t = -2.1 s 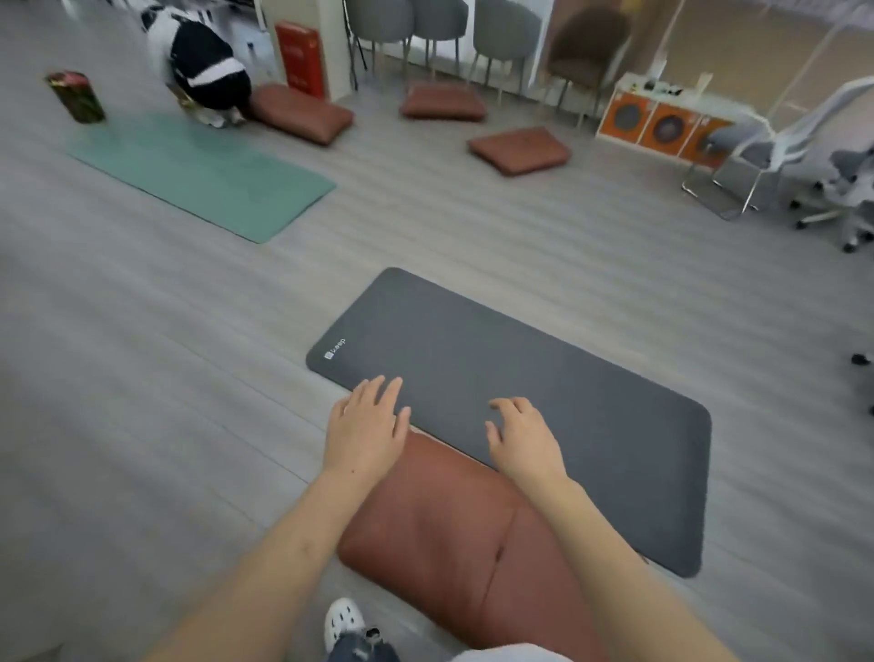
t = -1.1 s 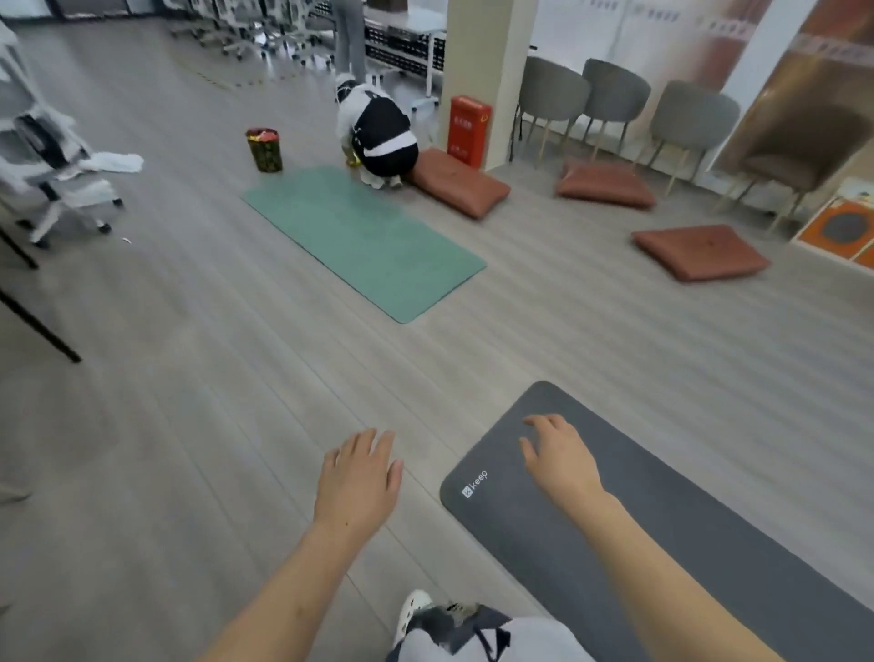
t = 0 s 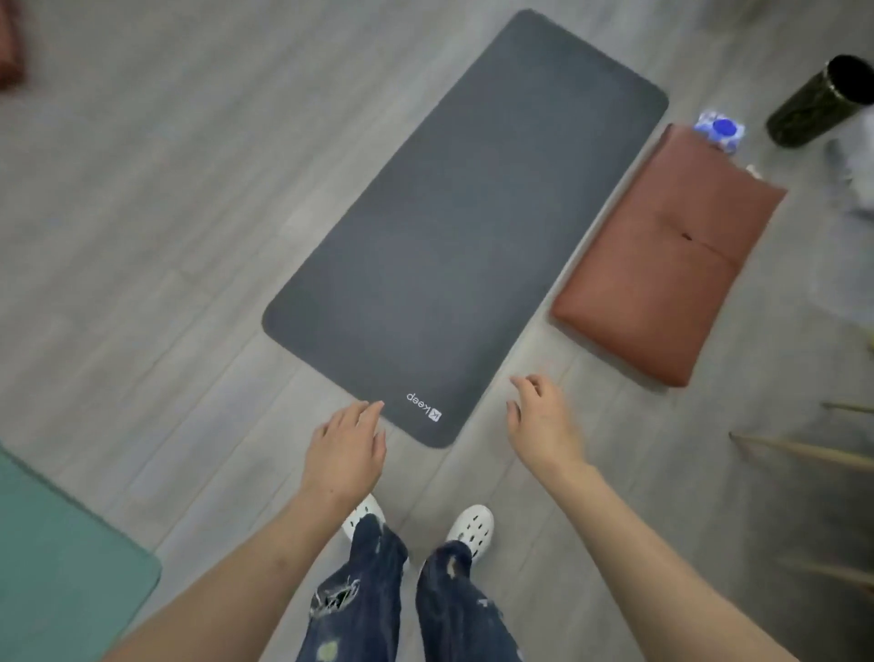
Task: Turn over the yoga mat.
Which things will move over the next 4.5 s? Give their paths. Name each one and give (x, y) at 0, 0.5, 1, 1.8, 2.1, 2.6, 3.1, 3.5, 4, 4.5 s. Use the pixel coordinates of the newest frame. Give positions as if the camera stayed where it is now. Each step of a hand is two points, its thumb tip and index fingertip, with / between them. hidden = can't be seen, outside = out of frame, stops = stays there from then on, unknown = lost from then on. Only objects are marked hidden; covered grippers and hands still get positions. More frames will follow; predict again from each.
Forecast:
dark gray yoga mat: (471, 225) (471, 225) (423, 329) (471, 176) outside outside outside outside outside outside
left hand: (377, 429)/(376, 404) (428, 443)/(427, 432) (444, 458)/(440, 438) (402, 241)/(398, 250) (442, 51)/(434, 70) outside outside outside outside outside
right hand: (515, 403)/(516, 381) (491, 433)/(491, 422) (490, 449)/(490, 442) (474, 384)/(474, 368) (498, 262)/(511, 240) (460, 63)/(478, 52) outside outside outside outside

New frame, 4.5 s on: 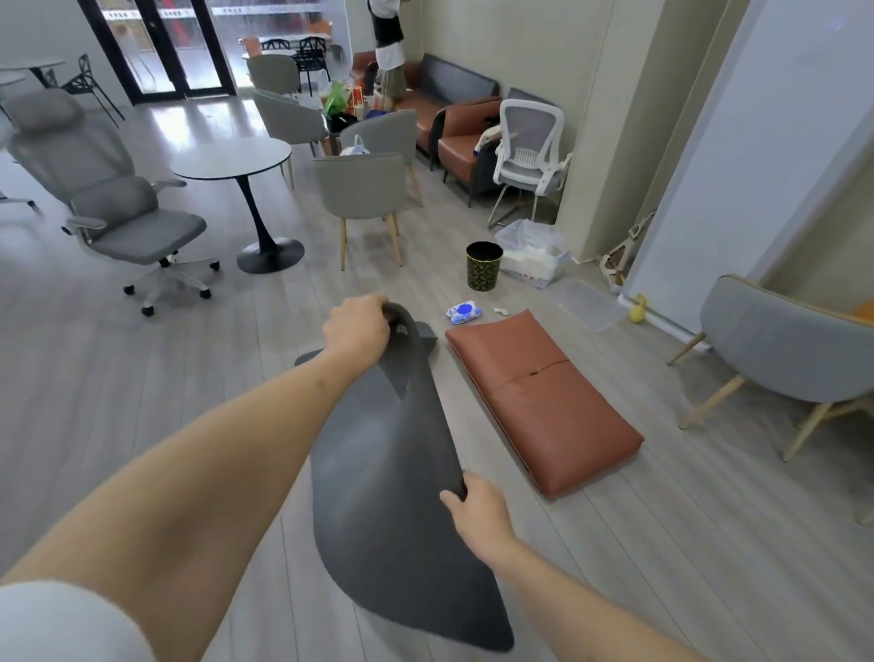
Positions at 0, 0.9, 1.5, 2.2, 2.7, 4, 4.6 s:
dark gray yoga mat: (389, 457) (296, 313) (333, 408) (388, 450) (427, 472) (439, 504) (439, 504)
left hand: (377, 314)/(388, 319) (17, 475)/(49, 464) (198, 471)/(206, 453) (348, 540)/(350, 540) (388, 584)/(393, 592) outside (724, 474)/(691, 459)
right hand: (442, 491)/(447, 491) (262, 195)/(246, 198) (342, 328)/(344, 332) (488, 416)/(482, 421) (546, 466)/(536, 466) (709, 654)/(687, 636) (780, 449)/(761, 436)

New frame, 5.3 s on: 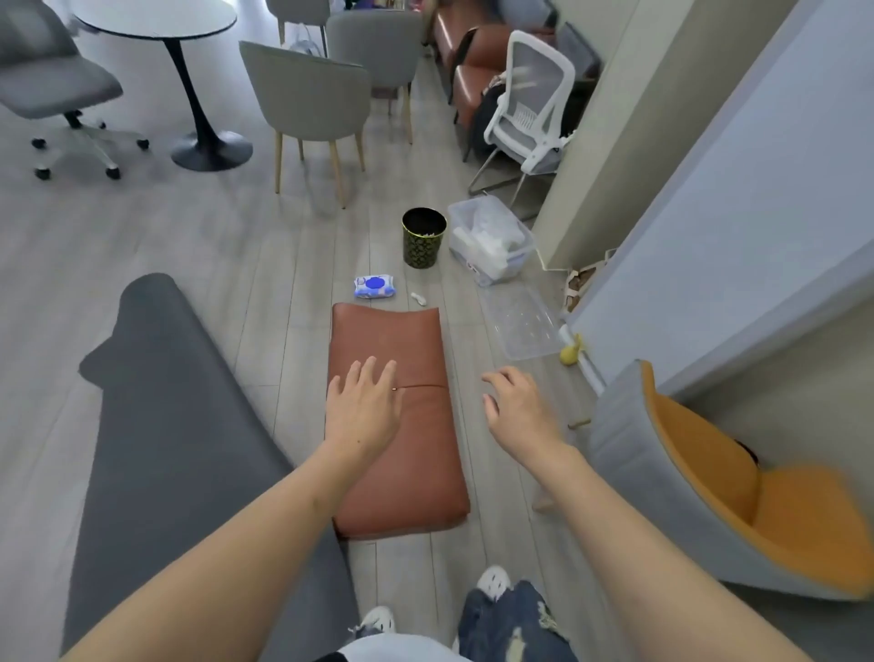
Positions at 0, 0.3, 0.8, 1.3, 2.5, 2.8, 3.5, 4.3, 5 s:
left hand: (399, 386)/(389, 358) (433, 319)/(418, 299) (464, 256)/(446, 246) (434, 209)/(416, 207) (335, 350)/(318, 353) (299, 375)/(283, 381) (253, 394)/(229, 397) (202, 395)/(189, 398) (182, 411)/(183, 412)
right hand: (488, 396)/(485, 380) (520, 311)/(514, 301) (537, 225)/(529, 220) (474, 180)/(465, 177) (325, 311)/(315, 311) (301, 327)/(291, 327) (257, 352)/(248, 352) (228, 359)/(214, 349) (185, 365)/(174, 364)

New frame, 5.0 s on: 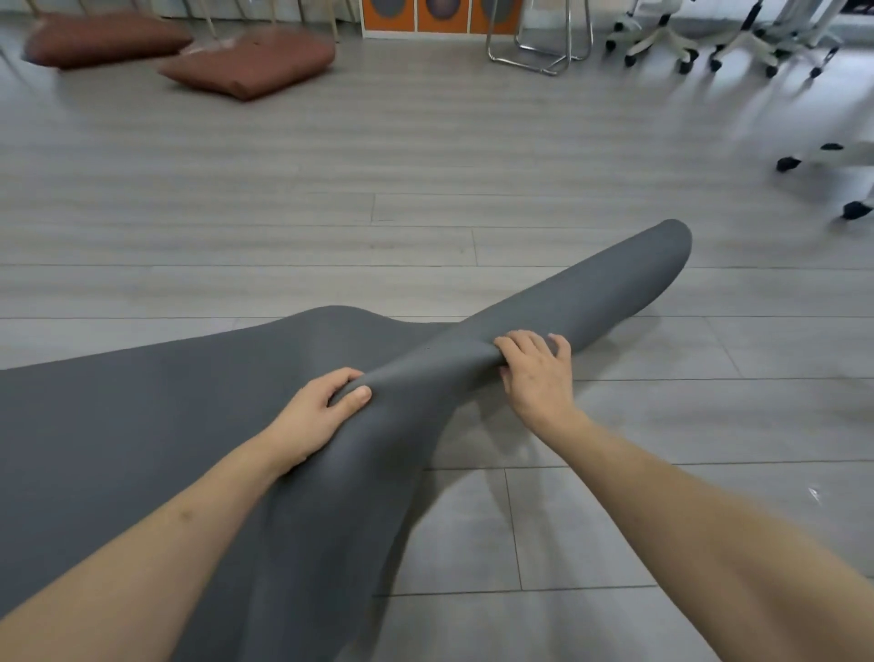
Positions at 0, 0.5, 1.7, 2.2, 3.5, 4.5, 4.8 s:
dark gray yoga mat: (239, 423) (281, 443) (323, 437) (331, 433) (396, 475) (386, 478) (369, 496)
left hand: (366, 388)/(371, 392) (404, 409)/(403, 377) (498, 407)/(467, 399) (475, 409)/(462, 396) (533, 563)/(526, 522) (513, 593)/(523, 545) (505, 578)/(495, 525)
right hand: (507, 370)/(502, 349) (549, 331)/(543, 318) (615, 347)/(622, 338) (628, 465)/(663, 400) (706, 527)/(713, 494) (717, 570)/(723, 536) (615, 530)/(619, 476)

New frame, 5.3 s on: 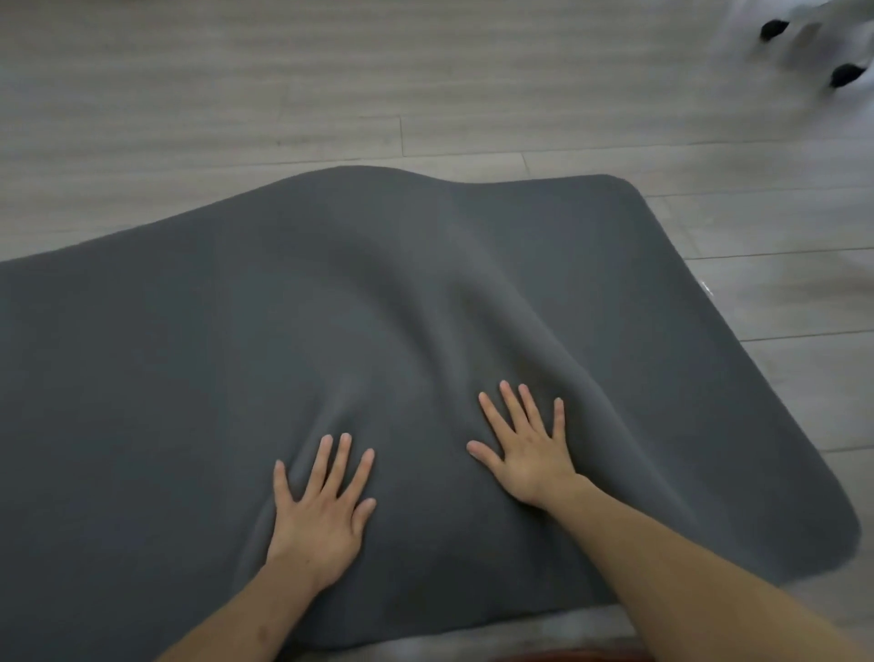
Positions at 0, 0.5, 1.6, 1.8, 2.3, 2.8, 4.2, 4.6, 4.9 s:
dark gray yoga mat: (239, 423) (226, 429) (222, 411) (222, 411) (177, 430) (176, 445) (130, 445) (109, 446) (110, 437)
left hand: (362, 502)/(356, 465) (318, 516)/(306, 476) outside outside outside outside outside outside (222, 410)/(210, 378)
right hand: (474, 440)/(487, 393) (414, 482)/(428, 427) (80, 607)/(107, 546) outside/(13, 580) outside outside/(4, 556) outside (179, 378)/(180, 340) (287, 374)/(303, 340)

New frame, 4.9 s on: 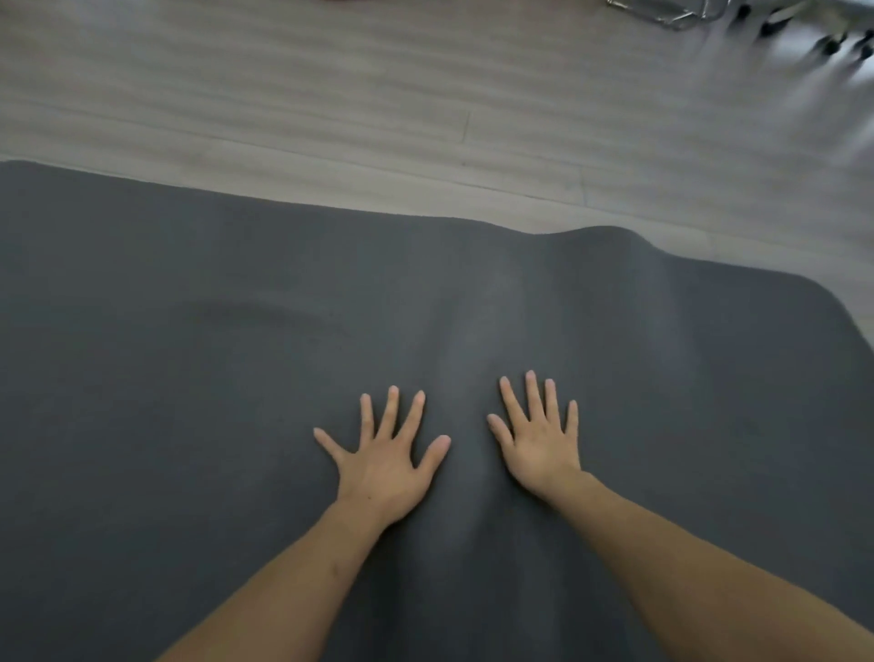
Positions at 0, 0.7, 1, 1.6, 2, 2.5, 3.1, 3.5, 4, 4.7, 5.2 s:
dark gray yoga mat: (287, 423) (360, 371) (388, 345) (439, 308) (461, 310) (459, 325) (368, 399) (409, 436) (635, 478) (871, 563) (779, 559)
left hand: (443, 437)/(420, 394) (503, 322)/(491, 316) (535, 291)/(517, 266) (532, 288)/(515, 264) (531, 287)/(512, 265) (533, 289)/(514, 266) (520, 409)/(507, 377) (557, 469)/(539, 425) outside/(817, 600) outside/(861, 621) outside/(843, 651)
right hand: (497, 412)/(510, 377) (574, 301)/(578, 295) (598, 283)/(611, 266) (603, 287)/(617, 267) (615, 308)/(627, 288) (614, 343)/(630, 319) (617, 389)/(623, 362) (745, 574)/(748, 528) outside outside outside

